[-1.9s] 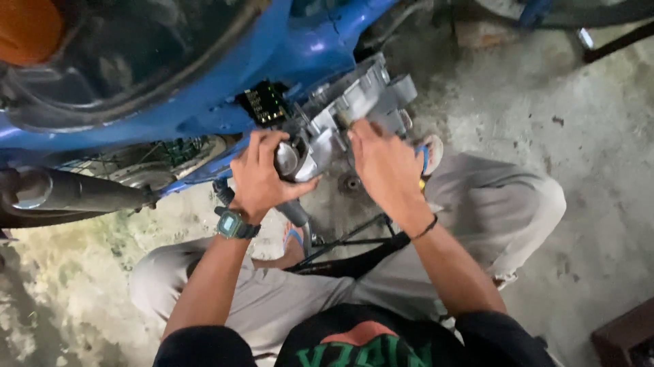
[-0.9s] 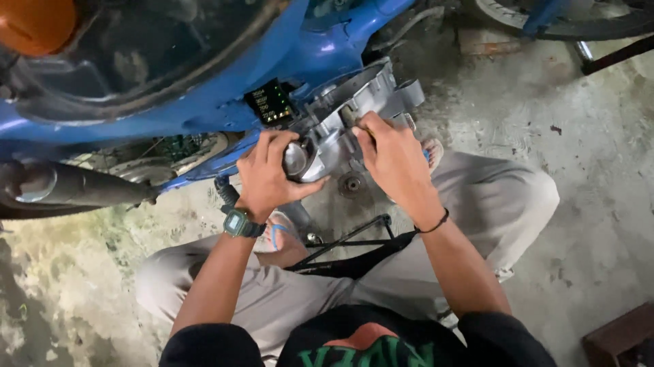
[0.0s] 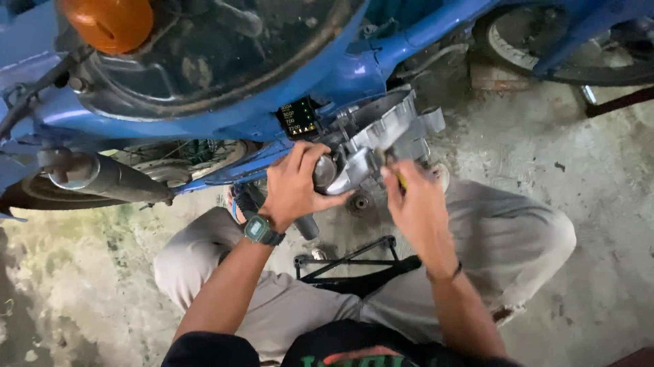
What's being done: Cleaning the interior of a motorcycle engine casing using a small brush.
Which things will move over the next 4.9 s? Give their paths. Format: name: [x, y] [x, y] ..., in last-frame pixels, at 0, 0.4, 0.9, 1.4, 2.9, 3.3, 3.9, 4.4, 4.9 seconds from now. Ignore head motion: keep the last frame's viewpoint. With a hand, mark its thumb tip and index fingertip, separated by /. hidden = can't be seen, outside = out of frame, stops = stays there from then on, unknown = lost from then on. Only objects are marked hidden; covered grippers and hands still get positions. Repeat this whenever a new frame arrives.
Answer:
small yellow-handled wire brush: [403, 185] [395, 178] [397, 174] [402, 171] [421, 145] [425, 151] [414, 142] [411, 144] [407, 142]
right hand: [385, 168]/[391, 175] [377, 163]/[380, 175] [378, 153]/[384, 166] [382, 152]/[387, 169] [385, 141]/[398, 147] [390, 145]/[401, 151] [381, 142]/[390, 148] [378, 148]/[390, 148] [378, 144]/[384, 145]

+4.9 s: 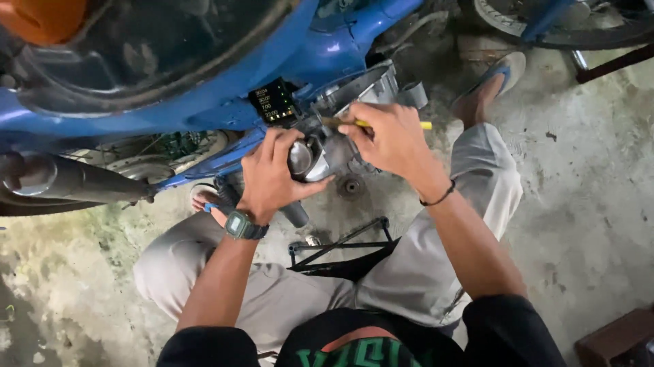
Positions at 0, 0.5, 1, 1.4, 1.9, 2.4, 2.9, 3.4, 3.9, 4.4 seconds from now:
small yellow-handled wire brush: [376, 123] [383, 122] [390, 134] [380, 125] [386, 121] [380, 117] [379, 113] [382, 119] [388, 118] [383, 119]
right hand: [346, 129]/[352, 129] [348, 121]/[359, 122] [353, 128]/[364, 135] [345, 130]/[355, 131] [357, 131]/[368, 129] [347, 131]/[362, 130] [341, 119]/[349, 123] [343, 124]/[360, 128] [350, 132]/[366, 131] [347, 135]/[362, 134]

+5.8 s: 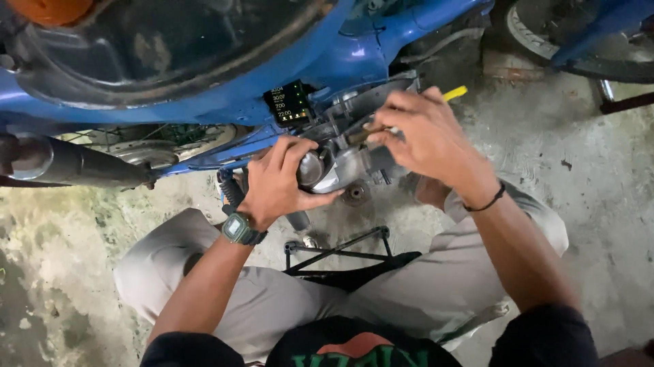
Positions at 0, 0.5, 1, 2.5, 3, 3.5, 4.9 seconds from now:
small yellow-handled wire brush: [407, 114] [406, 127] [397, 132] [390, 140] [391, 144] [396, 140] [394, 145]
right hand: [369, 142]/[382, 135] [362, 155]/[379, 149] [353, 155]/[375, 152] [354, 155]/[364, 157] [358, 165]/[364, 162] [371, 160]/[370, 155] [361, 164]/[366, 169]

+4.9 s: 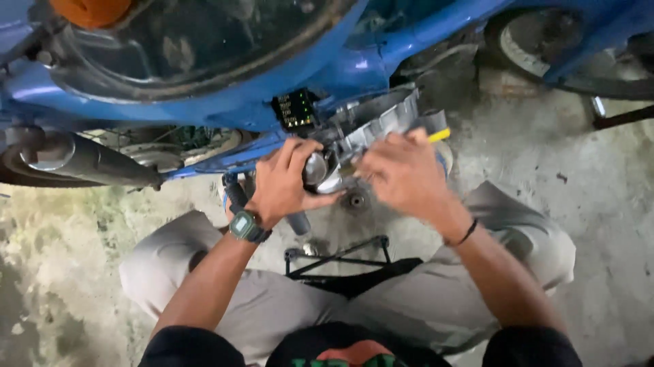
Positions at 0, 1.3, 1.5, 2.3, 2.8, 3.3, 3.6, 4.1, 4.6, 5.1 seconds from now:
small yellow-handled wire brush: [394, 152] [402, 144] [401, 145] [407, 139] [405, 139] [405, 143] [391, 152] [391, 150] [394, 152] [404, 147]
right hand: [363, 171]/[368, 175] [369, 156]/[382, 160] [370, 160]/[374, 161] [370, 153]/[382, 153] [373, 156]/[381, 155] [378, 156]/[379, 160] [354, 164]/[364, 175] [359, 169]/[365, 173] [369, 169]/[367, 169] [369, 158]/[378, 159]

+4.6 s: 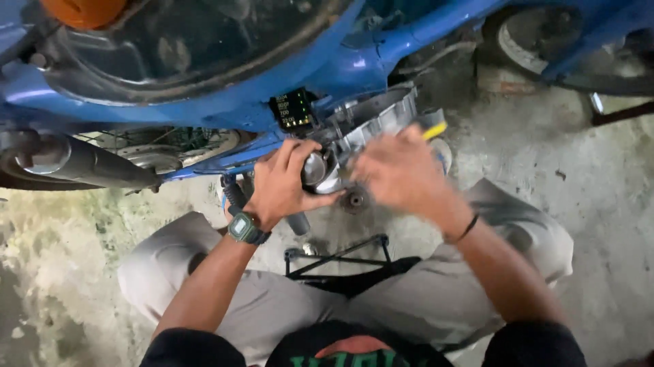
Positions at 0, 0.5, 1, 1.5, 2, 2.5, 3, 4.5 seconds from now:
small yellow-handled wire brush: [392, 151] [403, 146] [402, 142] [396, 141] [406, 139] [409, 136] [404, 139] [404, 143]
right hand: [367, 168]/[366, 168] [367, 157]/[377, 159] [368, 159]/[373, 157] [366, 160]/[368, 157] [370, 150]/[381, 154] [379, 155]/[386, 153] [373, 150]/[376, 153] [373, 159]/[375, 161]

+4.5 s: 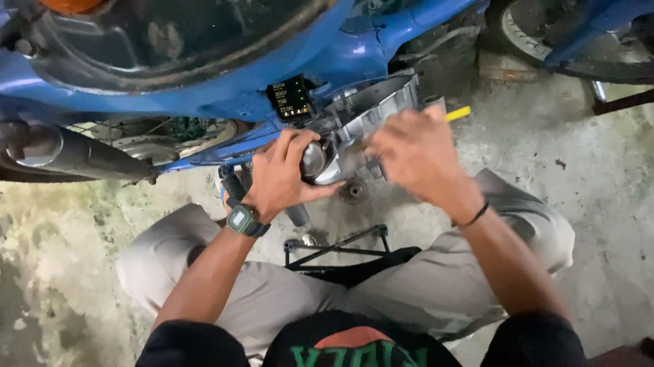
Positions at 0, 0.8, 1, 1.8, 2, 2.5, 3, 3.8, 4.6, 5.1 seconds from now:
small yellow-handled wire brush: [409, 131] [394, 140] [401, 134] [397, 138] [393, 143] [403, 140] [408, 133] [416, 122] [398, 140] [399, 141]
right hand: [376, 147]/[378, 149] [346, 155]/[368, 161] [369, 154]/[372, 152] [371, 157]/[372, 154] [353, 160]/[363, 166] [371, 162]/[383, 160] [377, 151]/[382, 146] [380, 139]/[384, 139] [355, 152]/[368, 159] [363, 161]/[370, 162]

